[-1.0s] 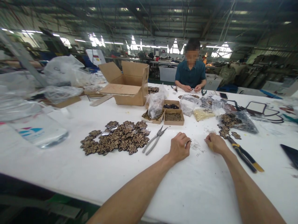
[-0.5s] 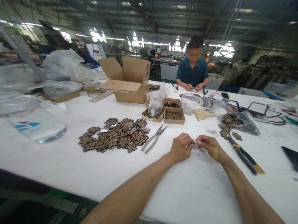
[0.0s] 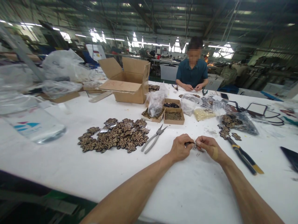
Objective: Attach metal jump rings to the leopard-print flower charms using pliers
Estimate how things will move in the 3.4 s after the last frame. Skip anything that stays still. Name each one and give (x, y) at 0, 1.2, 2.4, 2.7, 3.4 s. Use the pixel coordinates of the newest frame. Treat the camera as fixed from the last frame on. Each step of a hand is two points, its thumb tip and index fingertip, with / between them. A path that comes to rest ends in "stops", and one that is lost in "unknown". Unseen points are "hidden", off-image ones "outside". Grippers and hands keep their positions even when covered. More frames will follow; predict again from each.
yellow and black pliers: (242, 155) (242, 155) (238, 148) (237, 147) (206, 145)
leopard-print flower charm: (189, 144) (197, 146) (184, 138) (184, 138) (193, 146)
left hand: (194, 144)/(195, 145) (197, 149)/(198, 150) (185, 138)/(187, 138) (185, 139)/(188, 139) (194, 147)/(197, 146)
right hand: (198, 142)/(198, 145) (198, 145)/(202, 151) unknown

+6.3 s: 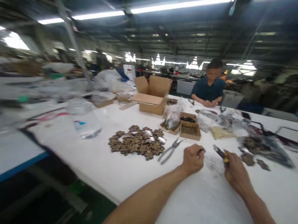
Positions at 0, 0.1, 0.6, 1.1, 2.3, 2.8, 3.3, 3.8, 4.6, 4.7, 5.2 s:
leopard-print flower charm: (201, 151) (205, 150) (205, 152) (206, 153) (207, 154) (207, 153) (207, 153) (207, 154) (209, 155) stops
left hand: (209, 152)/(210, 153) (209, 152)/(210, 153) (208, 152)/(209, 152) (209, 154)/(210, 154) (208, 155)/(209, 157) (208, 154)/(209, 157) (208, 154)/(209, 157) (208, 155)/(209, 158) (210, 158)/(211, 160) stops
right hand: (224, 159)/(223, 150) (230, 164)/(227, 151) (229, 166)/(224, 150) (230, 166)/(222, 150) (230, 165)/(222, 149) (230, 165)/(222, 149) (230, 166)/(222, 149) (229, 165)/(222, 152) (229, 163)/(224, 157) stops

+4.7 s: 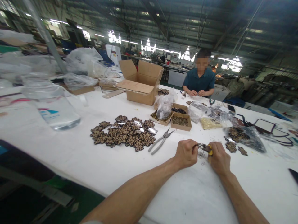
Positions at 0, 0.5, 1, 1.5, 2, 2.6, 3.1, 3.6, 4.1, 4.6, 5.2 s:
yellow and black pliers: (208, 149) (208, 150) (231, 148) (252, 156) (252, 166) stops
leopard-print flower charm: (196, 146) (196, 146) (196, 145) (181, 141) (130, 130) (125, 146) stops
leopard-print flower charm: (231, 147) (231, 147) (231, 147) (231, 147) (231, 147) (231, 147) (231, 147) (230, 142) (224, 138) (195, 140) (196, 143)
left hand: (197, 148)/(197, 150) (197, 148)/(197, 151) (197, 146)/(199, 146) (184, 140)/(185, 139) (134, 125)/(131, 121) (192, 145)/(194, 144) (191, 143)/(193, 143) (190, 143)/(192, 143) (195, 142)/(195, 142) (197, 138)/(195, 141) (200, 141)/(196, 141)
right hand: (212, 151)/(209, 146) (212, 152)/(208, 148) (224, 152)/(224, 140) (236, 157)/(235, 149) unknown

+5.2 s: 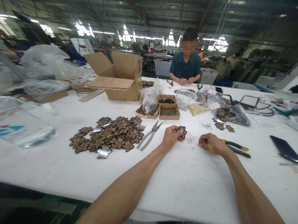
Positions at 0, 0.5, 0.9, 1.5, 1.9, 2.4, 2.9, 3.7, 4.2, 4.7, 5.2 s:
leopard-print flower charm: (182, 133) (184, 135) (188, 140) (187, 140) (187, 141) (188, 142) (189, 142) (191, 143) (191, 145) (191, 146) (184, 137)
left hand: (185, 130)/(182, 131) (188, 135)/(185, 133) (191, 140)/(190, 138) (190, 141)/(191, 138) (189, 142)/(191, 141) (188, 144)/(190, 144) (189, 144)/(190, 143) (192, 145)/(193, 144) (193, 146)/(195, 146) (192, 147)/(195, 147) (187, 138)/(188, 139)
right hand: (201, 146)/(201, 145) (196, 139)/(198, 139) (195, 136)/(194, 135) (194, 138)/(193, 137) (193, 140)/(194, 139) (193, 141)/(193, 141) (195, 142)/(195, 144) (196, 143)/(195, 144) (196, 145)/(195, 142) (194, 141)/(195, 140) (212, 132)/(211, 129)

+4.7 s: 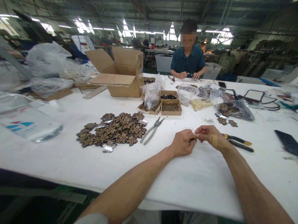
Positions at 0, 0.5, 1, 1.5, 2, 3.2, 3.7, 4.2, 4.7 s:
leopard-print flower charm: (193, 140) (186, 132) (185, 132) (185, 132) (184, 132) (186, 134) (186, 136) (186, 137) (185, 143)
left hand: (194, 141)/(197, 141) (188, 132)/(189, 133) (187, 132)/(188, 132) (188, 133)/(188, 133) (186, 133)/(187, 134) (189, 135)/(191, 135) (191, 136)/(191, 136) (191, 134)/(189, 135) (191, 139)/(189, 137)
right hand: (196, 135)/(196, 134) (214, 127)/(213, 124) (211, 128)/(209, 128) (210, 128)/(210, 128) (209, 129)/(209, 130) (194, 133)/(194, 135) (194, 135)/(193, 137) (193, 131)/(193, 135) (192, 137)/(193, 140)

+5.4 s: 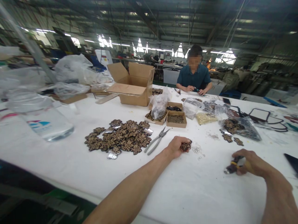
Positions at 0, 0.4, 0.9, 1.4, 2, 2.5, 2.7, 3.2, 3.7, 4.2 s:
yellow and black pliers: (235, 165) (229, 154) (225, 158) (231, 151) (215, 150) (213, 150) (213, 149) (213, 151) (214, 150) (217, 148)
leopard-print flower charm: (186, 146) (186, 147) (186, 147) (187, 147) (191, 152) (192, 153) (193, 154) (191, 153) (190, 151) (189, 149)
left hand: (191, 142)/(189, 143) (190, 142)/(189, 143) (191, 142)/(189, 144) (191, 143)/(189, 144) (197, 149)/(195, 151) stops
right hand: (240, 168)/(236, 158) (224, 149)/(232, 156) (219, 153)/(224, 149) (229, 140)/(223, 141) (202, 150)/(206, 145) (201, 151)/(205, 148) (203, 152)/(206, 147) (202, 151)/(204, 149) (203, 147)/(205, 146) (206, 144)/(208, 143)

